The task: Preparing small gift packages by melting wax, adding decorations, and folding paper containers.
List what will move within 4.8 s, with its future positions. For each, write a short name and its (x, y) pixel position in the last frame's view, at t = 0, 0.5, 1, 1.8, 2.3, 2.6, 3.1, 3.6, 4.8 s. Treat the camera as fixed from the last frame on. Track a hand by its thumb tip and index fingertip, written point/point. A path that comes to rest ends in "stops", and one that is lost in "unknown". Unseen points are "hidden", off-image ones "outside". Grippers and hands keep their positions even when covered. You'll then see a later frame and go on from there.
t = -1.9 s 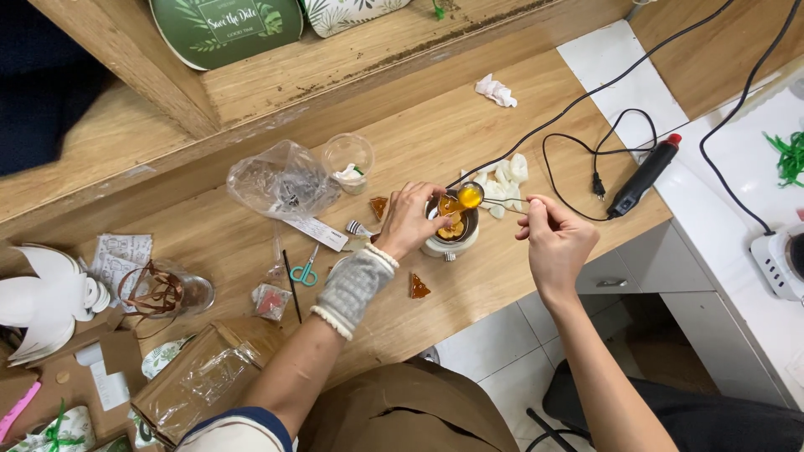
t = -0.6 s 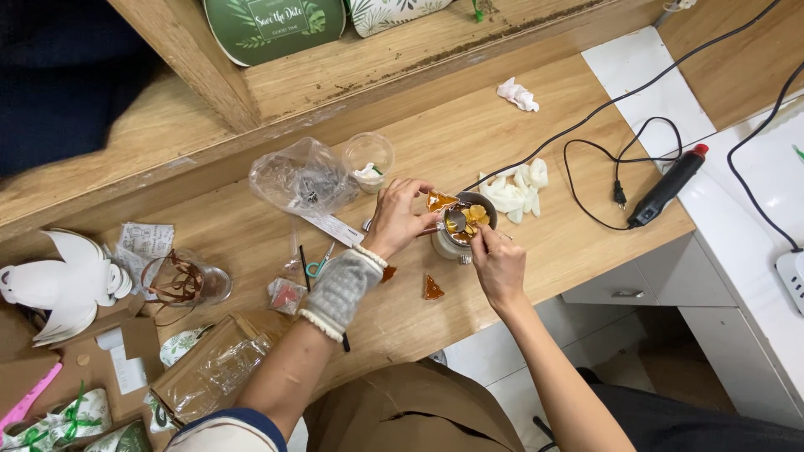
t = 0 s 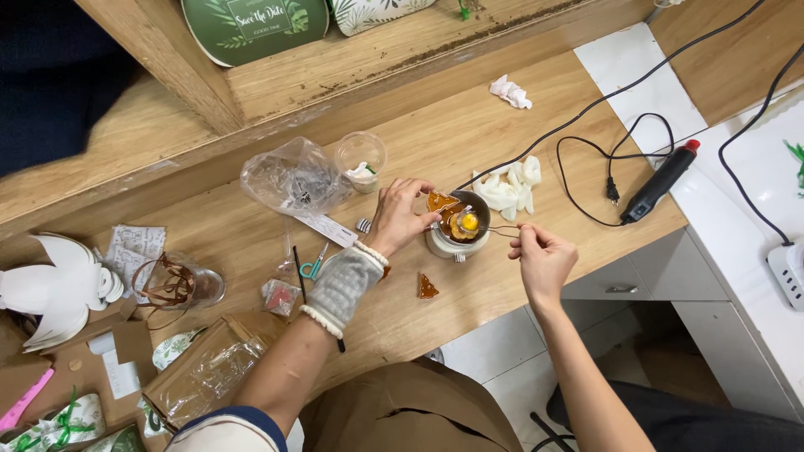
metal spoon with wire handle: (485, 226) (502, 200) (500, 201) (455, 225) (486, 226) (506, 202) (499, 202) (481, 223) (496, 205)
tree-shaped mold of amber wax: (438, 201) (467, 205) (468, 204) (433, 203) (440, 202) (461, 208) (469, 208) (449, 204) (456, 208)
left hand: (438, 219)/(433, 190) (470, 224)/(465, 193) (469, 221)/(464, 191) (434, 219)/(425, 190) (440, 219)/(433, 190) (462, 224)/(456, 194) (471, 225)/(464, 196) (450, 224)/(445, 192) (458, 226)/(452, 196)
right hand: (526, 225)/(518, 224) (549, 205)/(541, 198) (534, 219)/(530, 205) (461, 238)/(466, 230) (526, 227)/(518, 225) (559, 204)/(550, 200) (533, 228)/(532, 214) (508, 235)/(504, 226) (549, 210)/(539, 204)

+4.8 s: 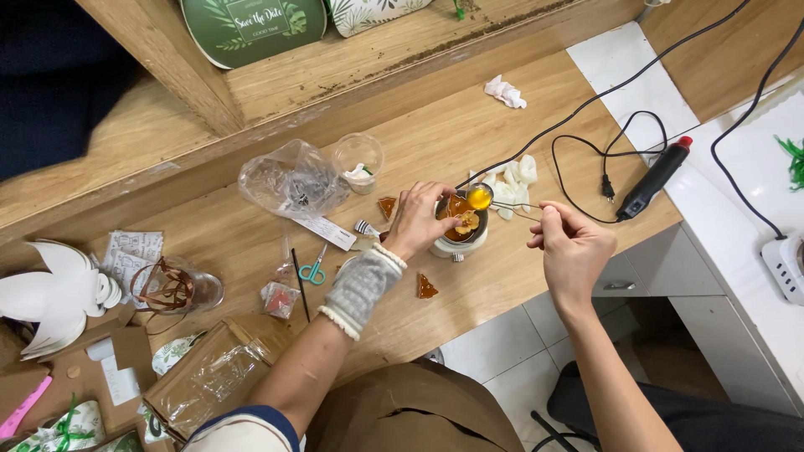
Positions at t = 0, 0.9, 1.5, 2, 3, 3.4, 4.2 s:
metal spoon with wire handle: (498, 202) (504, 197) (491, 216) (484, 217) (488, 215) (487, 212) (470, 223)
tree-shaped mold of amber wax: (457, 206) (466, 206) (439, 249) (405, 302) (408, 291) stops
left hand: (460, 224)/(453, 194) (467, 225)/(458, 194) (446, 269)/(430, 237) (414, 318)/(393, 297) (424, 304)/(394, 288) (405, 320)/(376, 312) (368, 332)/(365, 343)
right hand: (550, 207)/(540, 201) (556, 211)/(547, 202) (528, 208)/(520, 209) (520, 205)/(512, 208) (522, 213)/(517, 203) (504, 225)/(501, 209) (514, 227)/(520, 233)

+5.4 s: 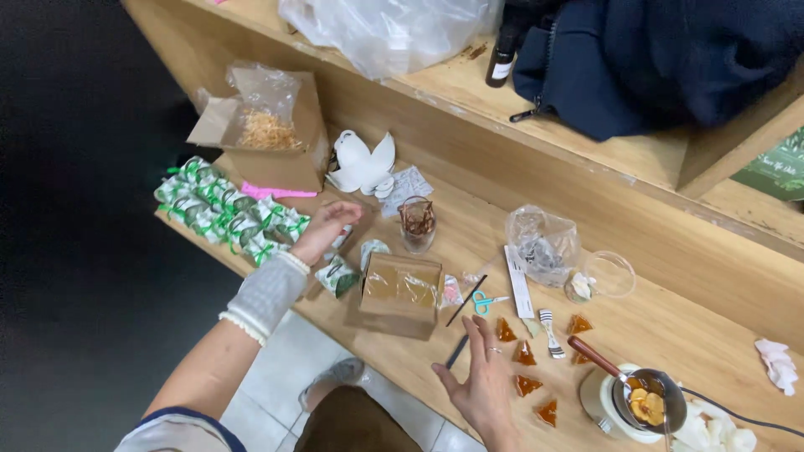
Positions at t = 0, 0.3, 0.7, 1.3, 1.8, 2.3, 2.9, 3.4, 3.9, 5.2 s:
small taped cardboard box: (400, 294) (404, 295) (391, 292) (380, 279) (431, 256) (429, 215) (441, 211) (448, 221) stops
glass mug holding brown ribbons: (417, 222) (417, 222) (439, 220) (454, 184) stops
folded leaf-print gift box: (374, 252) (374, 252) (374, 252) (364, 249) (377, 243) (382, 241) (397, 259) (409, 277) stops
left hand: (356, 215)/(360, 211) (397, 218)/(391, 213) (437, 234)/(439, 237) (367, 263)/(381, 251) (379, 263)/(383, 235) (381, 267)/(379, 253) (383, 280)/(386, 242) (389, 269)/(387, 249) (403, 191)/(401, 175) (381, 209)/(385, 162)
right hand: (435, 367)/(469, 314) (406, 328)/(436, 260) (409, 327)/(434, 269) (389, 318)/(412, 249) (422, 288)/(466, 230) (426, 242)/(456, 189) (430, 241)/(470, 192) (408, 288)/(422, 269) (410, 319)/(419, 308) (394, 220)/(400, 209)

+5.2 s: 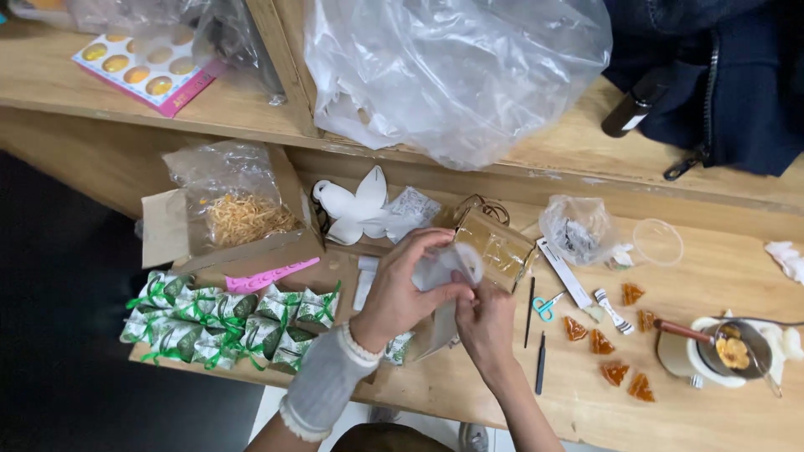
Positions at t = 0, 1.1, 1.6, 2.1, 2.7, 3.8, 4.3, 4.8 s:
four-petal paper box template: (442, 282) (437, 247) (417, 277) (434, 377) (452, 345) (421, 335) (441, 342) (485, 363)
clear packet with red candle: hidden (516, 259) (516, 259) (516, 259) (516, 259) (532, 247) (584, 273) (489, 368)
left hand: (468, 291)/(450, 234) (424, 236)/(425, 222) (396, 268)/(393, 244) (419, 381)/(416, 350) (435, 344)/(428, 323) (401, 332)/(398, 320) (423, 339)/(423, 332) (471, 361)/(481, 354)

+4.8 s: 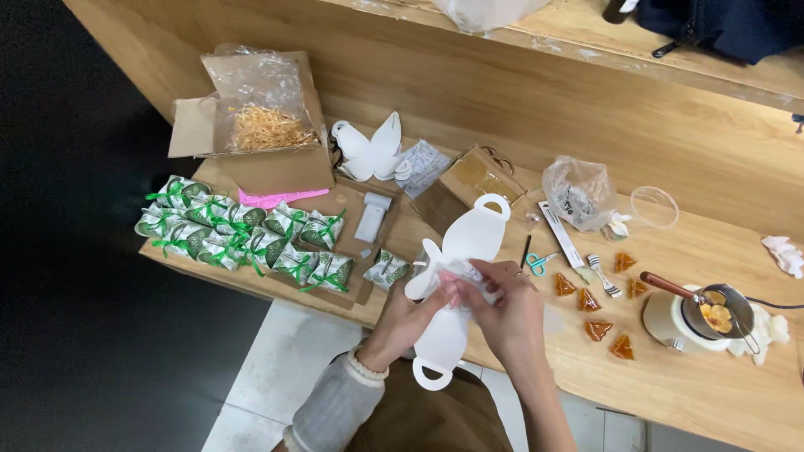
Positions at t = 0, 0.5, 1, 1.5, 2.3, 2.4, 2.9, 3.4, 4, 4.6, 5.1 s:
four-petal paper box template: (455, 286) (456, 291) (450, 287) (455, 283) (455, 285) (458, 282) (495, 306) (482, 299) (484, 293) (487, 327) (438, 302)
clear packet with red candle: (457, 285) (451, 292) (456, 281) hidden hidden hidden hidden hidden hidden (493, 332) (441, 299)
left hand: (442, 280)/(452, 280) (441, 290)/(447, 274) (446, 273)/(454, 269) (430, 277)/(434, 239) (439, 259)/(438, 259) (437, 262)/(438, 259) (491, 301)/(493, 295) (487, 309)/(490, 293) (475, 287)/(469, 289) (451, 342)/(464, 264) (441, 301)/(433, 256)
right hand: (463, 288)/(475, 263) (587, 256)/(557, 234) (442, 362)/(453, 263) (476, 278)/(473, 259) (509, 285)/(518, 262) (579, 311)/(603, 288) (540, 301)/(534, 264) (503, 306)/(499, 293) (507, 304)/(504, 292) (522, 283)/(515, 288) (444, 305)/(471, 250)

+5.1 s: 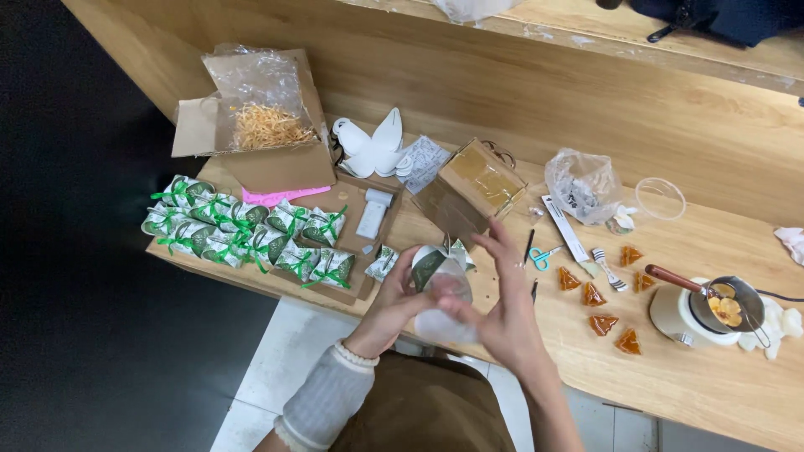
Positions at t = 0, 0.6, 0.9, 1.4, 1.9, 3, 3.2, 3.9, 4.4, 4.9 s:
four-petal paper box template: (442, 291) (439, 265) (311, 253) (237, 266) (236, 248) (372, 256) (404, 270) (430, 280) (428, 278) (429, 271)
clump of shredded paper filler: hidden hidden hidden hidden (258, 87) (366, 226) (410, 231) (444, 262) (447, 277) (451, 293)
left hand: (445, 290)/(437, 247) (427, 271)/(428, 249) (306, 257)/(302, 239) (220, 266)/(231, 255) (221, 249)/(230, 244) (365, 234)/(369, 223) (408, 255)/(394, 239) (432, 276)/(418, 251) (433, 287)/(426, 258) (445, 290)/(422, 248)
right hand: (448, 293)/(472, 238) (443, 296)/(464, 251) (375, 230)/(379, 203) (288, 148)/(290, 147) (250, 71)/(252, 71) (386, 246)/(375, 225) (422, 264)/(418, 250) (479, 267)/(458, 237) (460, 312)/(437, 267) (424, 285)/(416, 263)

